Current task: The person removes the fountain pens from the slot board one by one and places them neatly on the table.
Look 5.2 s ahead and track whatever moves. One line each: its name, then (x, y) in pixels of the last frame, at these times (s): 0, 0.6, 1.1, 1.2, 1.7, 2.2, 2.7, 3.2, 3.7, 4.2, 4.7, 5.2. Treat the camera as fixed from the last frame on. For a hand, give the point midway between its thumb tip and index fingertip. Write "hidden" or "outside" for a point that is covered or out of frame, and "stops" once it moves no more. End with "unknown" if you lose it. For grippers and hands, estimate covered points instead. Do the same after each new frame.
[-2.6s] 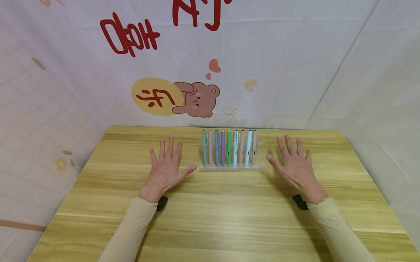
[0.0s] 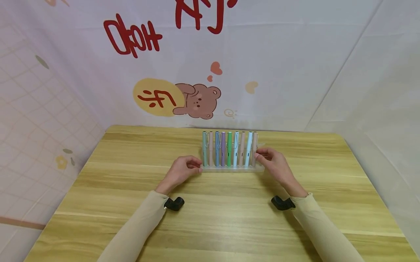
beige fountain pen: (255, 149) (255, 149) (257, 147) (258, 147) (262, 145) (273, 146) (281, 151) (280, 157) (279, 160) (274, 161) (270, 162) (269, 163)
right hand: (256, 153) (255, 155) (257, 153) (257, 152) (262, 148) (272, 151) (281, 155) (281, 160) (279, 161) (274, 163) (271, 166) (270, 166)

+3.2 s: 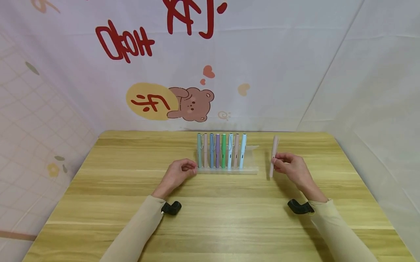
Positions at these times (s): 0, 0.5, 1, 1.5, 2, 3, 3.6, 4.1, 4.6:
beige fountain pen: (274, 156) (273, 160) (268, 161) (264, 162) (264, 163) stops
right hand: (274, 159) (273, 161) (268, 163) (265, 165) (264, 166) (264, 167) (267, 166) (272, 160) (263, 155)

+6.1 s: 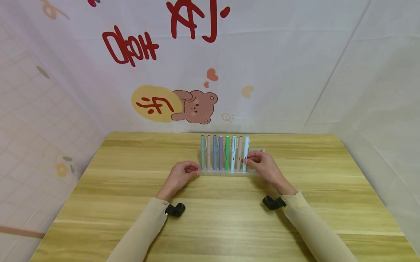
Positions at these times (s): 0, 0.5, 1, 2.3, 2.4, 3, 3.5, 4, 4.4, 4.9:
light blue fountain pen: (246, 154) (247, 151) (251, 148) (270, 146) (272, 146) (280, 149) (281, 153) (280, 156) (278, 159) (275, 163)
right hand: (245, 160) (246, 157) (249, 153) (268, 152) (270, 152) (279, 154) (281, 156) (282, 158) (279, 161) (276, 166)

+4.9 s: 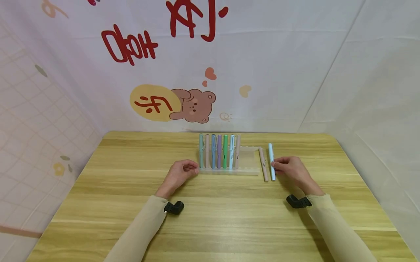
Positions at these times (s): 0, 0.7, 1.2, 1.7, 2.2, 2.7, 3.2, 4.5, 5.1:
right hand: (274, 164) (272, 166) (271, 166) (271, 167) (271, 167) (276, 166) (278, 157) (246, 155) (237, 155)

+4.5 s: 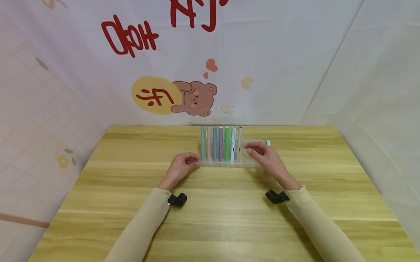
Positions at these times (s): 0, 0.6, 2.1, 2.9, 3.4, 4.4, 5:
pale pink fountain pen: (239, 144) (239, 144) (247, 141) (260, 138) (275, 140) (286, 147) (283, 153)
right hand: (247, 149) (239, 149) (246, 143) (258, 141) (273, 144) (287, 148) (284, 155)

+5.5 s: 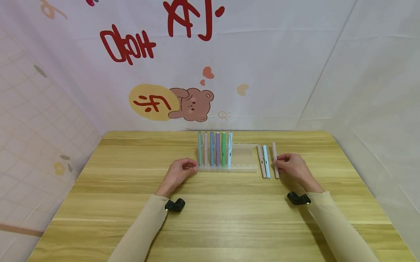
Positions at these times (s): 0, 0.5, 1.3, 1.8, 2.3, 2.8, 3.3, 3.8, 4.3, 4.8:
pale pink fountain pen: (276, 160) (274, 160) (273, 162) (273, 163) (273, 161) (265, 159) stops
right hand: (275, 162) (274, 164) (274, 164) (274, 164) (275, 163) (279, 159) (272, 154) (255, 156) (239, 155) (231, 153)

